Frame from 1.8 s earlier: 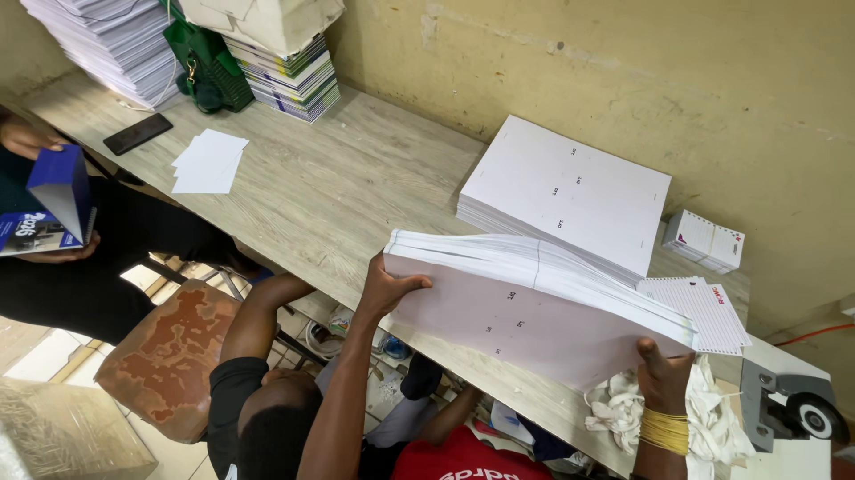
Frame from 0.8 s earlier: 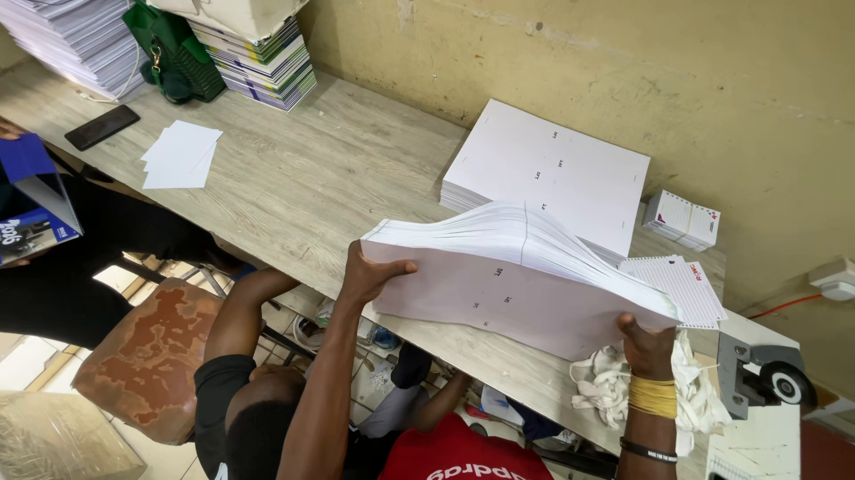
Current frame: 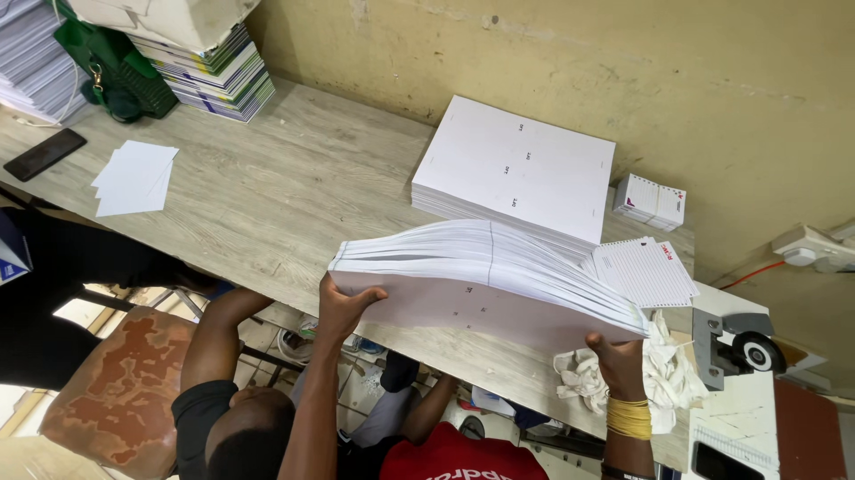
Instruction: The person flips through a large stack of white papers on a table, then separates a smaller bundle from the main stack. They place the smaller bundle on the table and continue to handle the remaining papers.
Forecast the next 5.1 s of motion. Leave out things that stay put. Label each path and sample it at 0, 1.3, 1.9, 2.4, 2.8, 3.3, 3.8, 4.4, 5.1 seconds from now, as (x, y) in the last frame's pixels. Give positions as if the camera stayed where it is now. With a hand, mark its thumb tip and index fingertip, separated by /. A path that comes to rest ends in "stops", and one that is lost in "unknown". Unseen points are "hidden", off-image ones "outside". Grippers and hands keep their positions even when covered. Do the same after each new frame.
stack of large white printed sheets: (481, 280) (479, 303) (491, 289) (491, 289) (492, 288) (489, 294) (491, 291) (487, 303) (498, 292)
left hand: (396, 302)/(369, 274) (392, 317)/(374, 310) (393, 290)/(383, 272) (396, 295)/(362, 258) (393, 291)/(358, 249) (389, 293)/(357, 252) (391, 291)/(355, 258) (393, 325)/(342, 299) (398, 291)/(382, 253)
right hand: (596, 341)/(613, 301) (578, 366)/(568, 354) (596, 319)/(640, 293) (587, 324)/(617, 362) (600, 322)/(613, 347) (623, 328)/(635, 279) (612, 321)/(635, 278) (580, 356)/(583, 351) (611, 318)/(651, 272)

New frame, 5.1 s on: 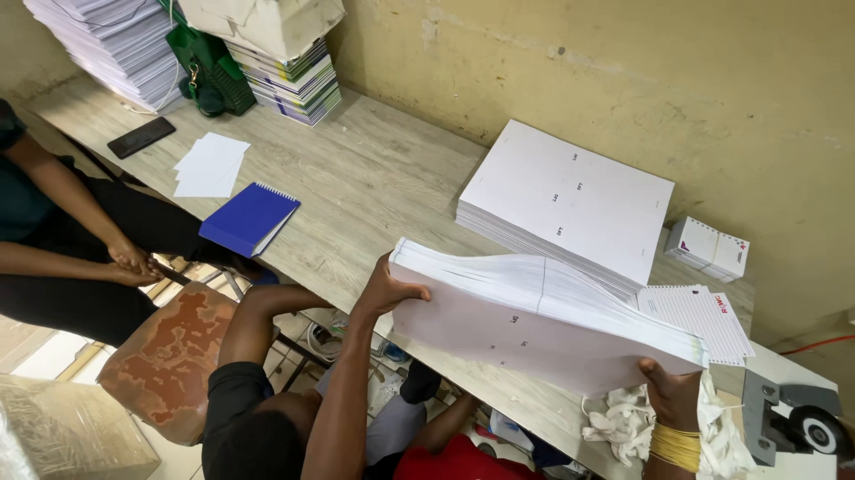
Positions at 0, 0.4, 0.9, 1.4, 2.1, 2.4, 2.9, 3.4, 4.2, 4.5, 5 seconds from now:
stack of large white printed sheets: (532, 317) (532, 318) (525, 346) (530, 317) (526, 320) (525, 317) (524, 333) (530, 303) (530, 304) (529, 306) (529, 316)
left hand: (432, 302)/(422, 263) (434, 299)/(396, 251) (430, 350)/(414, 335) (431, 307)/(414, 271) (431, 305)/(394, 259) (430, 302)/(392, 255) (433, 351)/(416, 329) (436, 283)/(423, 257) (433, 288)/(417, 272) (425, 291)/(413, 258) (426, 333)/(419, 312)
right hand: (648, 363)/(699, 321) (650, 371)/(676, 334) (616, 421)/(632, 383) (639, 358)/(662, 323) (649, 363)/(662, 378) (666, 362)/(680, 372) (627, 403)/(623, 388) (662, 353)/(680, 315) (645, 361)/(665, 338) (654, 368)/(673, 334) (629, 403)/(623, 392)

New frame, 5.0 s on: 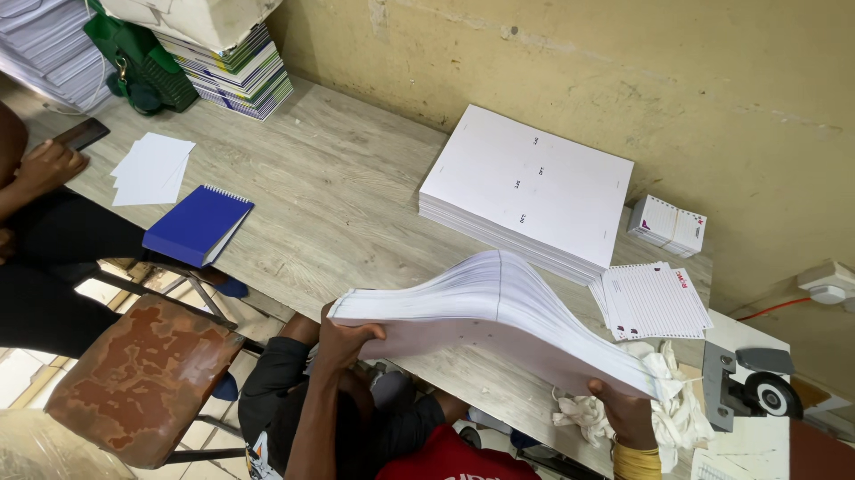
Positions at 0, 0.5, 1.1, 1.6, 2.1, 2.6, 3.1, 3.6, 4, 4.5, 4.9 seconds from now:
stack of large white printed sheets: (493, 309) (493, 294) (493, 294) (488, 299) (488, 282) (489, 287) (484, 290) (480, 294) (480, 324) (477, 301) (484, 279)
left hand: (389, 335)/(381, 314) (401, 303)/(386, 265) (385, 304)/(367, 267) (394, 330)/(374, 319) (395, 274)/(369, 262) (391, 292)/(369, 239) (392, 275)/(382, 238) (395, 305)/(374, 254) (384, 329)/(384, 317) (396, 344)/(378, 334) (396, 288)/(376, 257)
right hand: (595, 386)/(588, 378) (608, 328)/(617, 304) (618, 346)/(649, 304) (592, 379)/(592, 378) (611, 330)/(636, 298) (618, 352)/(631, 304) (607, 324)/(624, 287) (577, 360)/(598, 328) (574, 388)/(585, 351) (547, 395)/(571, 360) (596, 327)/(616, 302)

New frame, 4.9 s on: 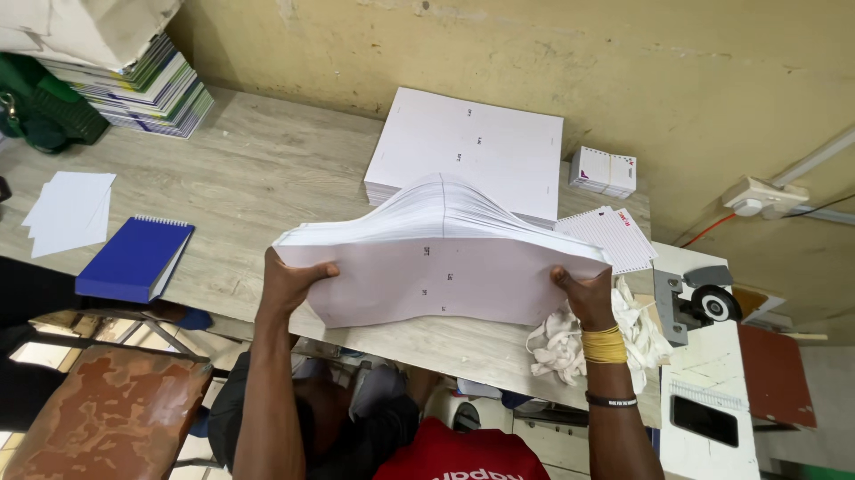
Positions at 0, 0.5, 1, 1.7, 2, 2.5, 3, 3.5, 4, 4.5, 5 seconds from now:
stack of large white printed sheets: (440, 251) (447, 260) (449, 286) (443, 258) (445, 259) (446, 256) (446, 259) (451, 262) (448, 261) (450, 276) (451, 263)
left hand: (353, 275)/(327, 249) (348, 283)/(331, 264) (353, 331)/(333, 315) (352, 294)/(325, 259) (359, 292)/(328, 254) (363, 295)/(325, 254) (357, 301)/(325, 263) (364, 318)/(338, 285) (364, 318)/(338, 292) (364, 314)/(337, 287) (378, 336)/(359, 301)
right hand: (552, 276)/(566, 248) (557, 283)/(568, 258) (553, 341)/(552, 307) (559, 295)/(576, 258) (561, 288)/(581, 253) (555, 287)/(585, 247) (547, 297)/(577, 254) (549, 329)/(561, 296) (545, 326)/(558, 294) (554, 322)/(548, 306) (553, 338)/(557, 331)

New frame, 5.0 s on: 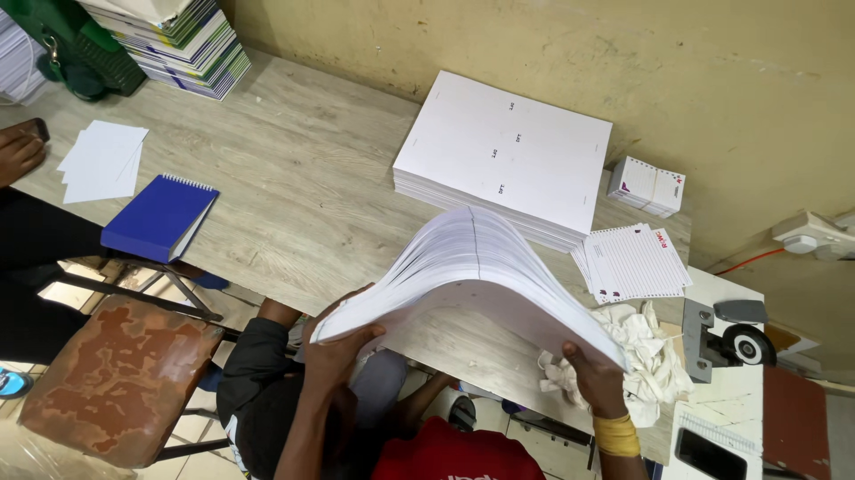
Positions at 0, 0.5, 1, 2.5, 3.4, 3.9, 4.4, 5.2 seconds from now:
stack of large white printed sheets: (472, 267) (468, 281) (469, 266) (460, 252) (460, 287) (443, 275) (439, 288) (452, 259)
left hand: (387, 335)/(373, 296) (370, 329)/(359, 296) (390, 336)/(372, 297) (371, 236)/(355, 211) (356, 279)/(361, 253) (364, 223)/(360, 229) (380, 241)/(366, 243) (362, 242)/(357, 222)
right hand: (568, 358)/(573, 350) (580, 337)/(581, 316) (567, 364)/(579, 380) (555, 306)/(574, 280) (525, 351)/(537, 351) (537, 304)/(623, 280) (529, 303)/(530, 323) (540, 328)/(560, 323)

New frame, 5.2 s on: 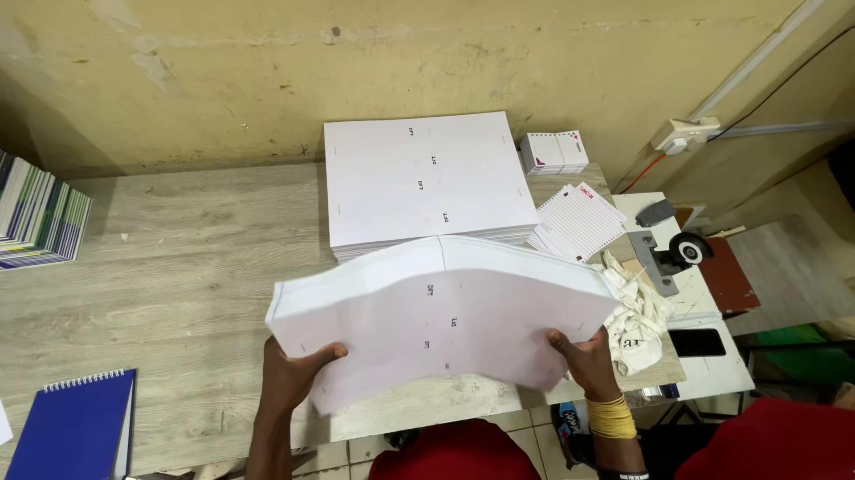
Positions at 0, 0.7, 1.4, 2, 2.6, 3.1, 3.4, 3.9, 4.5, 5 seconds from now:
stack of large white printed sheets: (440, 317) (441, 317) (442, 325) (426, 343) (423, 332) stops
left hand: (348, 355)/(327, 331) (343, 361)/(318, 336) (349, 367)/(336, 371) (357, 336)/(329, 349) (353, 338)/(326, 333) (513, 353)/(509, 353) (506, 362)/(501, 364) (502, 341)/(496, 326) (489, 339)/(486, 319) (493, 344)/(479, 317)
right hand: (552, 341)/(559, 321) (538, 351)/(553, 311) (530, 353)/(540, 356) (512, 340)/(515, 343) (572, 340)/(572, 319) (543, 395)/(553, 429) (537, 389)/(549, 420) (472, 403)/(486, 411) (486, 420)/(499, 426) (497, 419)/(516, 429)

